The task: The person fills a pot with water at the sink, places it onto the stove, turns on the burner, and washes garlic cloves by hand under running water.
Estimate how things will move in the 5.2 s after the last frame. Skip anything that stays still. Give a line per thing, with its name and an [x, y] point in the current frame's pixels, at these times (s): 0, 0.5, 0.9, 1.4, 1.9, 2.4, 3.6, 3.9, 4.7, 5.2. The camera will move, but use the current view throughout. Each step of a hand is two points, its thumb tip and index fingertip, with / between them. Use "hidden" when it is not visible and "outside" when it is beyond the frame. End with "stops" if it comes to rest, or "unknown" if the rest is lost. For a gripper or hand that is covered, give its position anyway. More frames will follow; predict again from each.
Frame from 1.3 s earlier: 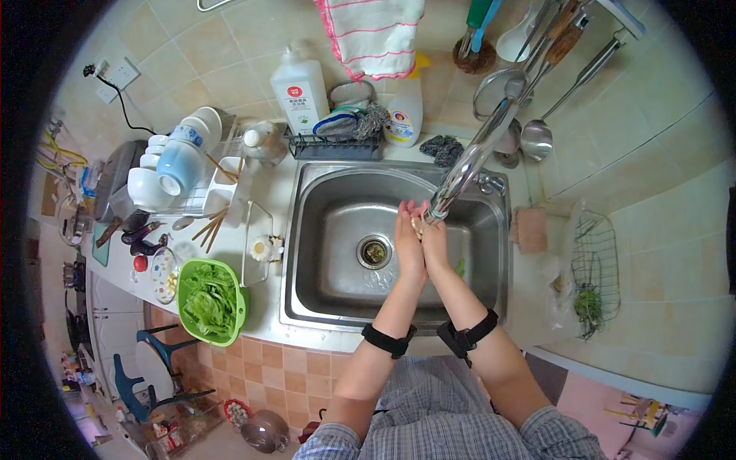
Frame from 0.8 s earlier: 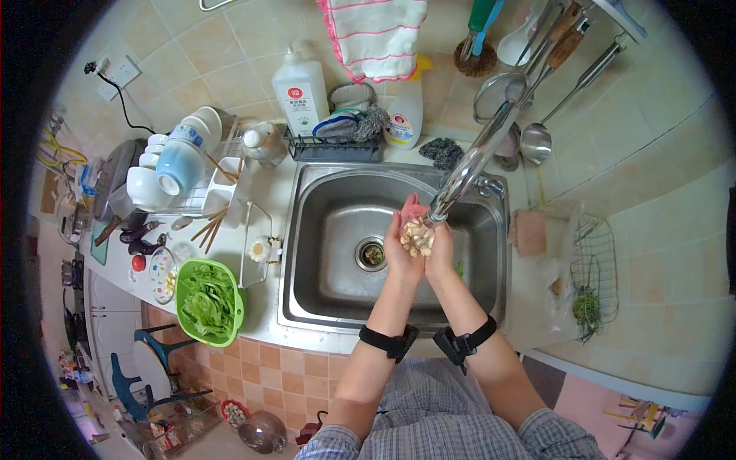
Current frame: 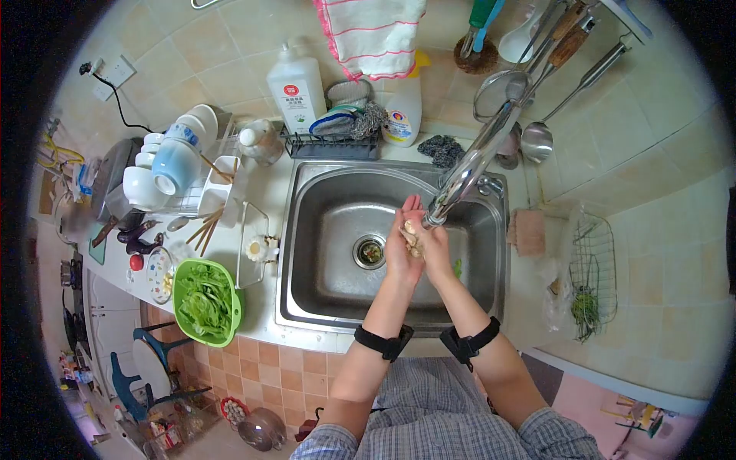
handful of peeled garlic cloves: [412, 238] [414, 238] [413, 239] [412, 241] [416, 244] hidden hidden [448, 223] [485, 217] hidden
left hand: [396, 213]/[412, 198] [397, 213]/[416, 199] [403, 210]/[415, 201] [392, 215]/[411, 201] [394, 219]/[412, 206] [404, 216]/[418, 206] [411, 212]/[425, 204] [443, 207]/[453, 201] [477, 197]/[489, 196] [458, 211]/[469, 207]
right hand: [414, 220]/[412, 216] [422, 214]/[416, 209] [417, 224]/[417, 210] [426, 218]/[412, 217] [434, 216]/[425, 213] [415, 228]/[411, 220] [421, 210]/[421, 196] [461, 201]/[454, 192] [502, 195]/[498, 195] [472, 209]/[471, 201]

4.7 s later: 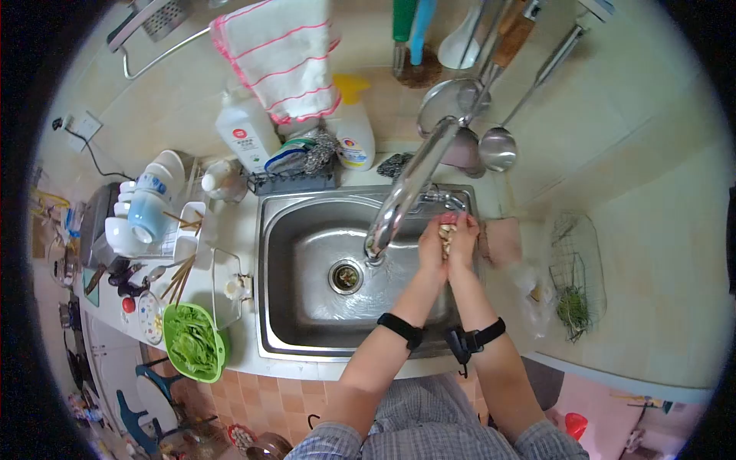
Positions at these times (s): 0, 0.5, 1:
left hand: [435, 218]/[449, 215] [412, 238]/[425, 232] [321, 264]/[329, 248]
right hand: [463, 213]/[459, 212] [427, 234]/[429, 224] [339, 274]/[334, 264]

